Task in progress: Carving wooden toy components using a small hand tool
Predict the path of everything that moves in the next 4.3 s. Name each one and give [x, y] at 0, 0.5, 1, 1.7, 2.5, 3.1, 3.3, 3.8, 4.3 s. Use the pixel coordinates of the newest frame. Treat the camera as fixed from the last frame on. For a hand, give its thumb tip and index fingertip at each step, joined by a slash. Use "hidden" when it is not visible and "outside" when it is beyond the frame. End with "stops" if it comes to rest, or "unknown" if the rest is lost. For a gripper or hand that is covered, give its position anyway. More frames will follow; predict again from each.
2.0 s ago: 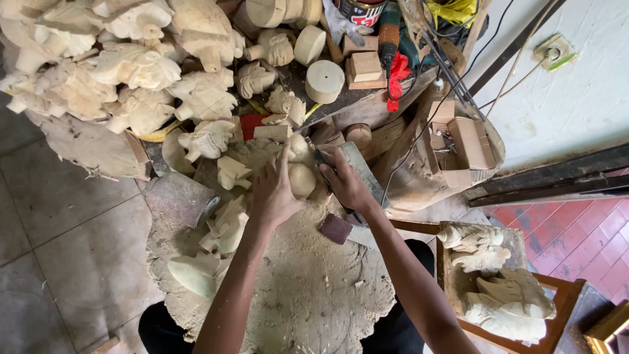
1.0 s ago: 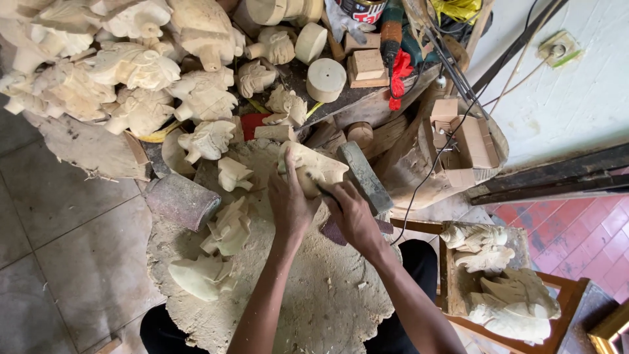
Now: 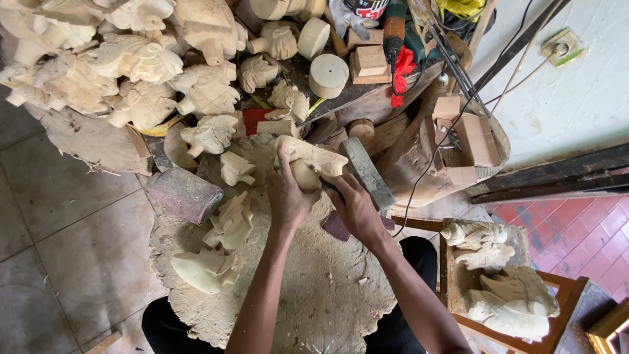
black corded rotary carving tool: [335, 191] [333, 191] [335, 187] [341, 178] [340, 183] [342, 172] [341, 171] [341, 173] [332, 158]
left hand: [319, 193]/[277, 141] [317, 193]/[275, 146] [324, 204]/[275, 146] stops
right hand: [326, 192]/[321, 178] [325, 194]/[318, 181] [328, 189]/[320, 182] [331, 182]/[322, 180] [333, 189]/[323, 186] [334, 178]/[325, 175] [333, 177]/[324, 175] [331, 179]/[324, 177] [323, 152]/[310, 144]

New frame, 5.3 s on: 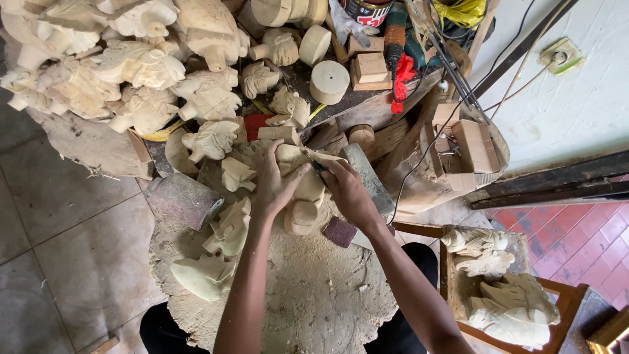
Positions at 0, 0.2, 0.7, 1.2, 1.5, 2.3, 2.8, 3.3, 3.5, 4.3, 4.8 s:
pale wooden figurine with round head: [306, 184] [309, 182] [316, 174] [313, 173] [310, 171] [315, 180] stops
black corded rotary carving tool: [325, 170] [338, 175] [331, 185] [320, 182] [324, 178] [352, 163] [352, 163] [348, 165] [348, 164] [348, 163] [353, 162]
left hand: [308, 170]/[280, 139] [311, 165]/[288, 143] [314, 174]/[291, 156] [307, 182]/[290, 162] [310, 190]/[296, 166] [303, 185]/[291, 161] [302, 185]/[291, 162] [302, 187]/[292, 164] stops
right hand: [324, 171]/[317, 160] [333, 177]/[332, 161] [326, 189]/[321, 174] [316, 184]/[310, 175] [314, 183]/[311, 179] [336, 167]/[333, 160] [338, 168]/[333, 163] [334, 171]/[329, 167] [334, 173]/[330, 167] [331, 170]/[328, 167] [337, 169]/[332, 161]

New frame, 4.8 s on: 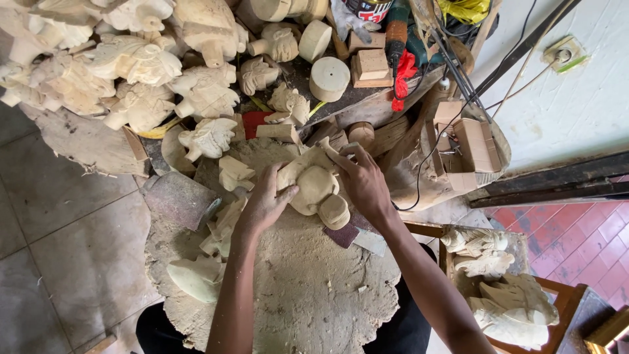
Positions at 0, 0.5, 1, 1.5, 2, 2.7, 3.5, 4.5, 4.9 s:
black corded rotary carving tool: [353, 162] [355, 161] [353, 161] [344, 165] [334, 168] [328, 171] [331, 170] [348, 168] [358, 163]
right hand: [336, 169]/[332, 162] [339, 165]/[336, 159] [338, 168]/[333, 161] [328, 173]/[325, 168] [324, 176]/[316, 171] [320, 180]/[309, 174] [325, 176]/[319, 164] [334, 172]/[331, 165] [345, 164]/[341, 152]

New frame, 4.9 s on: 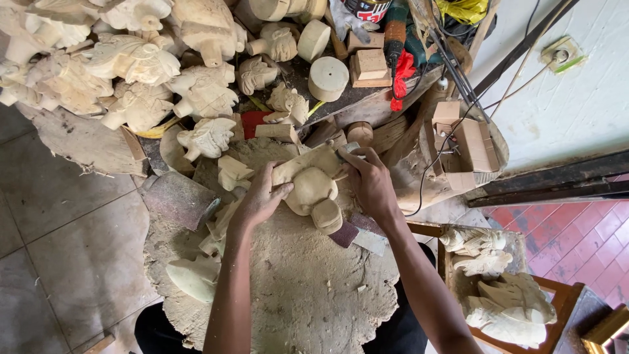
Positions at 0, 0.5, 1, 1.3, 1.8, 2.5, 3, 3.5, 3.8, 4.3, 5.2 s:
left hand: [294, 188]/[283, 165] [292, 189]/[282, 166] [286, 188]/[289, 158] [311, 191]/[286, 162] [314, 194]/[284, 164] [307, 197]/[282, 166] stops
right hand: [345, 164]/[341, 152] [343, 166]/[339, 153] [343, 170]/[333, 157] [341, 169]/[336, 155] [345, 164]/[341, 150] [343, 164]/[339, 149] [343, 167]/[338, 150] [339, 165]/[336, 149] [338, 168]/[333, 152] [338, 164]/[331, 157] [339, 159]/[328, 153]

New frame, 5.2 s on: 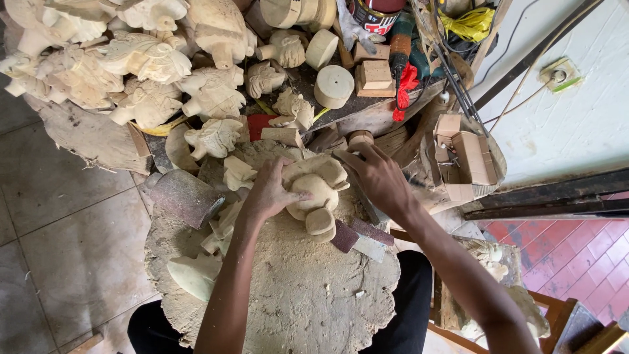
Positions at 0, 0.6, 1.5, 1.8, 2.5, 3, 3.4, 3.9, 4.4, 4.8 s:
black corded rotary carving tool: [358, 158] [319, 188] [313, 190] [309, 191] [313, 195] [312, 197] [311, 196] [317, 183] stops
left hand: [309, 200]/[291, 164] [316, 207]/[290, 167] [317, 208]/[295, 169] [313, 207]/[293, 169] [307, 205]/[291, 167] [302, 203]/[291, 164] [291, 193]/[289, 167] [296, 182]/[280, 157] [326, 215]/[282, 165] [330, 215]/[286, 164]
right hand: [346, 163]/[335, 157] [319, 192]/[308, 183] [318, 193]/[307, 188] [318, 198]/[306, 192] [313, 198]/[305, 187] [313, 204]/[304, 186] [310, 200]/[302, 186] [320, 195]/[313, 170] stops

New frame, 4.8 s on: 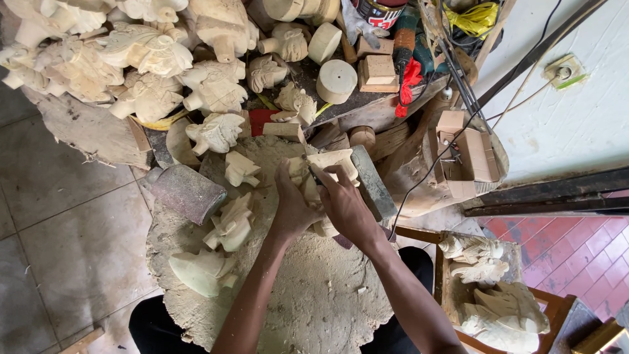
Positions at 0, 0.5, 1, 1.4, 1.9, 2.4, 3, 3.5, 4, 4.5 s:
black corded rotary carving tool: [318, 180] [320, 178] [319, 178] [322, 175] [321, 178] [319, 179] [314, 188] [313, 189] [367, 152] [363, 163]
left hand: [333, 213]/[288, 161] [327, 214]/[288, 162] [328, 214]/[286, 162] [327, 215]/[288, 163] [330, 214]/[288, 163] [329, 214]/[286, 164] [332, 216]/[282, 162] [322, 214]/[282, 162] [324, 215]/[282, 150] [342, 187]/[287, 149]
right hand: [323, 187]/[313, 169] [322, 186]/[313, 167] [323, 188]/[314, 169] [327, 190]/[316, 169] [320, 186]/[312, 167] [322, 186]/[310, 168] [320, 198]/[310, 176] [316, 200]/[308, 179] [367, 155]/[363, 135] [365, 164]/[362, 145]

